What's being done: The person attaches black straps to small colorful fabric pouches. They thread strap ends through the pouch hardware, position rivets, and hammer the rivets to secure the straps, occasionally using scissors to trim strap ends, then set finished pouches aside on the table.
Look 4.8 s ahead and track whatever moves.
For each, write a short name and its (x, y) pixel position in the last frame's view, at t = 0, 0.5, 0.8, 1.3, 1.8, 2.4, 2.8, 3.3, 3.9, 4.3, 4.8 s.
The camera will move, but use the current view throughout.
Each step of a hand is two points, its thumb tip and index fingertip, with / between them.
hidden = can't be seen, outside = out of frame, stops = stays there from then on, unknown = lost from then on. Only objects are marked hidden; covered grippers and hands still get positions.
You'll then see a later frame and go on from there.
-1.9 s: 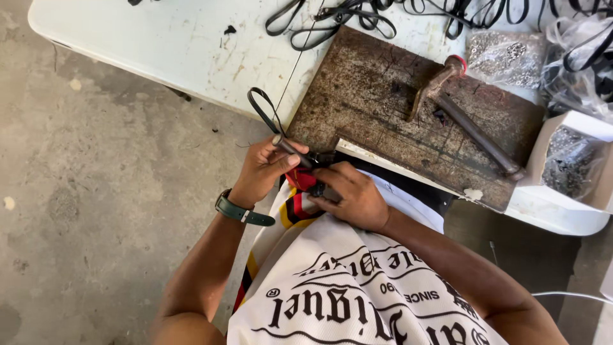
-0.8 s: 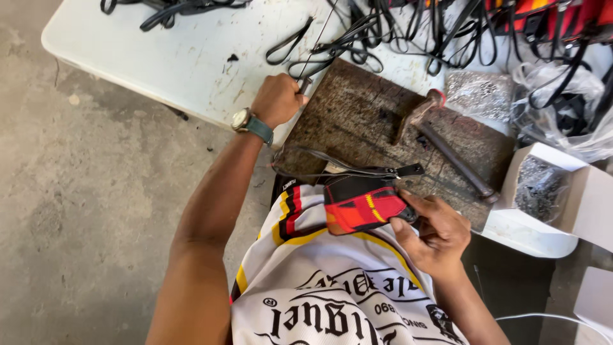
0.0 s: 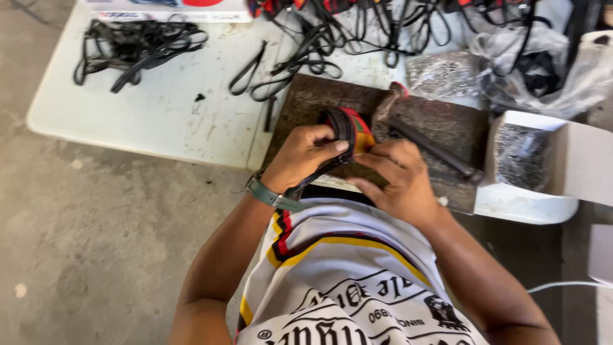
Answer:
red patchwork pouch with black strap: (347, 134) (355, 105) (375, 120) (368, 139) (313, 222) (293, 205) (290, 209) (288, 207) (289, 209) (290, 209) (294, 206)
metal rivet punch: (269, 113) (269, 113) (269, 113) (269, 113) (269, 113) (269, 113) (269, 113) (274, 115) (276, 115) (266, 140) (269, 186)
left hand: (344, 145)/(339, 151) (357, 163)/(358, 156) (372, 196)/(386, 185) (379, 210)/(373, 195) (315, 203)/(315, 207) (292, 185)/(290, 174) (295, 191)/(289, 139) (287, 116)/(271, 123) (287, 123)/(276, 121) (276, 150)/(276, 141) (288, 188)/(282, 184)
right hand: (356, 179)/(361, 157) (382, 178)/(390, 174) (392, 186)/(411, 196) (380, 200)/(394, 190) (328, 248)/(320, 219) (305, 221)/(297, 199) stops

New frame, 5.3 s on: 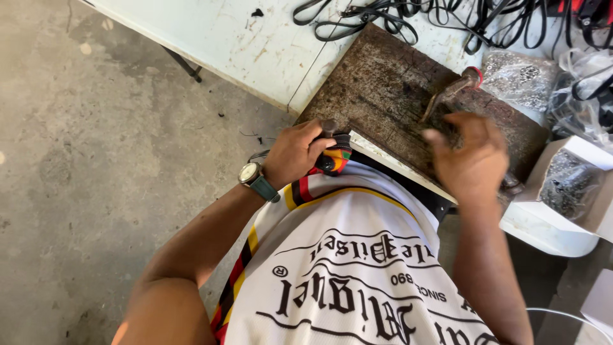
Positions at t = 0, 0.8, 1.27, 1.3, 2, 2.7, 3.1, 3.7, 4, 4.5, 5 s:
red patchwork pouch with black strap: (332, 156) (329, 154) (329, 152) (329, 152) (329, 153) (328, 172) (455, 116) (440, 109) (427, 116) (407, 124) (396, 80)
metal rivet punch: (327, 127) (321, 132) (323, 128) (323, 128) (302, 128) (301, 75) (317, 51) (310, 53) stops
claw hammer with red-rimmed head: (452, 101) (433, 74) outside outside (454, 115) (554, 159) stops
left hand: (331, 141)/(322, 135) (326, 140)/(325, 132) (328, 139)/(319, 132) (328, 139)/(319, 132) (318, 136)/(315, 130) (312, 87)/(301, 85) (310, 59)/(308, 52) (310, 55)/(303, 32) (384, 86)/(394, 74) (408, 119)/(405, 83) (382, 85)/(368, 42)
right hand: (419, 141)/(443, 124) (441, 106)/(444, 91) outside (600, 108)/outside (452, 137)/(460, 111) (346, 195)/(349, 143) (448, 147)/(505, 80) (456, 140)/(475, 96) (444, 149)/(474, 90) (441, 142)/(438, 125) (608, 291)/outside

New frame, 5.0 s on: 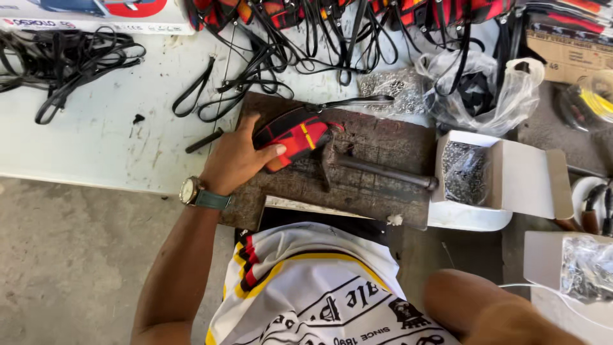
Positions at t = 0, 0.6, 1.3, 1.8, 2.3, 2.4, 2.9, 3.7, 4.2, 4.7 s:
red patchwork pouch with black strap: (292, 138) (278, 148) stops
black-handled scissors: (601, 203) (601, 203) (601, 203) (601, 203) (601, 203) (591, 213) (594, 206) outside outside outside
small box of metal clasps in plastic: (575, 268) (575, 268) (575, 268) (575, 268) (575, 268) (575, 268) (590, 283) (592, 291) outside (564, 329)
left hand: (278, 153)/(252, 117) (362, 114)/(374, 75) (380, 177)/(381, 156) (373, 191)/(378, 173) (539, 319)/(604, 265) (540, 321)/(605, 266) (530, 310)/(574, 279) (550, 320)/(576, 288) outside/(569, 341) (541, 319)/(554, 276)
right hand: outside (396, 187)/(393, 169) (526, 149)/(522, 125) (583, 225)/(598, 210) (612, 232)/outside (595, 228)/outside (586, 233)/(602, 226) outside outside outside

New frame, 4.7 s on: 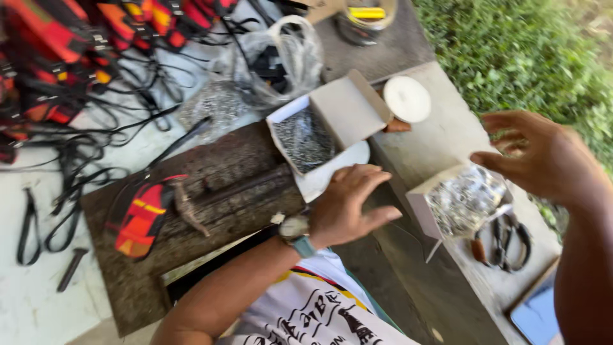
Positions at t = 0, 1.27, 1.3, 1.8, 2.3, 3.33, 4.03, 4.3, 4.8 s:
metal rivet punch: (71, 269) (65, 259) (60, 261) outside (47, 295) hidden hidden hidden hidden
clear plastic jar of tools: (366, 17) (286, 41) (268, 49) (23, 275) (45, 296) (40, 277) (41, 317) (61, 305) (49, 297)
round white lid: (407, 99) (407, 99) (407, 99) (407, 99) (407, 99) (179, 143) (50, 287) (51, 291) (23, 303)
left hand: (394, 214)/(385, 174) (63, 267)/(58, 267) (58, 268)/(53, 268) outside (51, 311)/outside (81, 292)/outside (66, 311)/outside (87, 300)/(7, 319) (78, 312)/outside
right hand: (477, 162)/(493, 120) (289, 88)/(292, 73) (274, 100)/(278, 85) (50, 297)/(36, 293) (357, 134)/(357, 60) (178, 248)/(79, 210) (67, 338)/outside (81, 344)/outside outside

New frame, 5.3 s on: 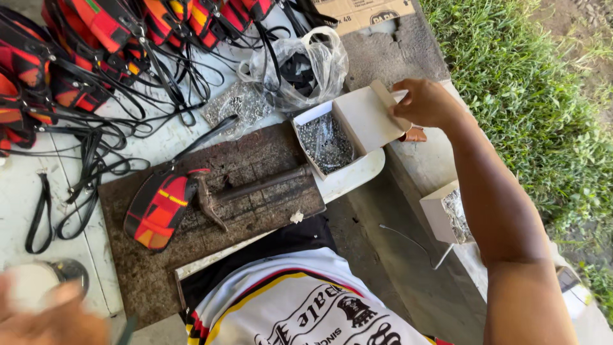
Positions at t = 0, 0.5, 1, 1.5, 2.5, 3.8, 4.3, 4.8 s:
claw hammer with red-rimmed head: (247, 189) (247, 189) (247, 189) (247, 189) (247, 189) (247, 189) (247, 189) (238, 178)
white cardboard rivet box with flap: (326, 142) (325, 140) (326, 120) (330, 131) stops
worn gray mat with a hole: (388, 53) (388, 53) (388, 53) (385, 37) (388, 20) (517, 33) (443, 133) (40, 219)
right hand: (395, 109)/(397, 87) (385, 107)/(384, 92) (431, 44)/(451, 38) (422, 49)/(435, 63) (439, 27)/(442, 31) (609, 40)/outside unknown

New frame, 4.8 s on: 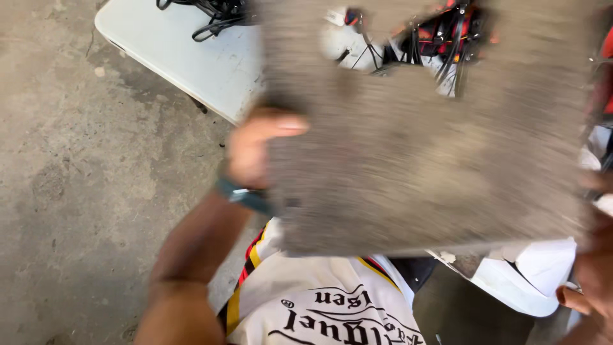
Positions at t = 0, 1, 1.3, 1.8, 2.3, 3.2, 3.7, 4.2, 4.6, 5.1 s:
red patchwork pouch with black strap: (398, 149) (398, 149) (398, 149) (398, 149) (398, 149) (398, 149) (398, 149) (417, 103) (394, 94) (360, 105)
claw hammer with red-rimmed head: (445, 194) (440, 171) (450, 164) (539, 176) (541, 203) (399, 175) (399, 172) (379, 174) (369, 174) (369, 174)
worn gray mat with a hole: (426, 105) (304, 236) (304, 257) (359, 216) (369, 208) (387, 181) (382, 173) stops
left hand: (281, 140)/(294, 130) (243, 229)/(253, 221) (253, 254)/(251, 243) (332, 241)/(335, 231) (328, 227)/(340, 227) (366, 218)/(374, 222) (374, 237)/(368, 228) (416, 101)/(410, 81) (389, 86)/(380, 71) (360, 97)/(347, 84)
right hand: (568, 235)/(572, 192) (445, 186)/(455, 177) (454, 177)/(462, 174) (540, 191)/(524, 186) (544, 225)/(529, 218) (415, 191)/(422, 178) (417, 195)/(430, 173) (402, 195)/(413, 176) outside (555, 300)/(567, 287)

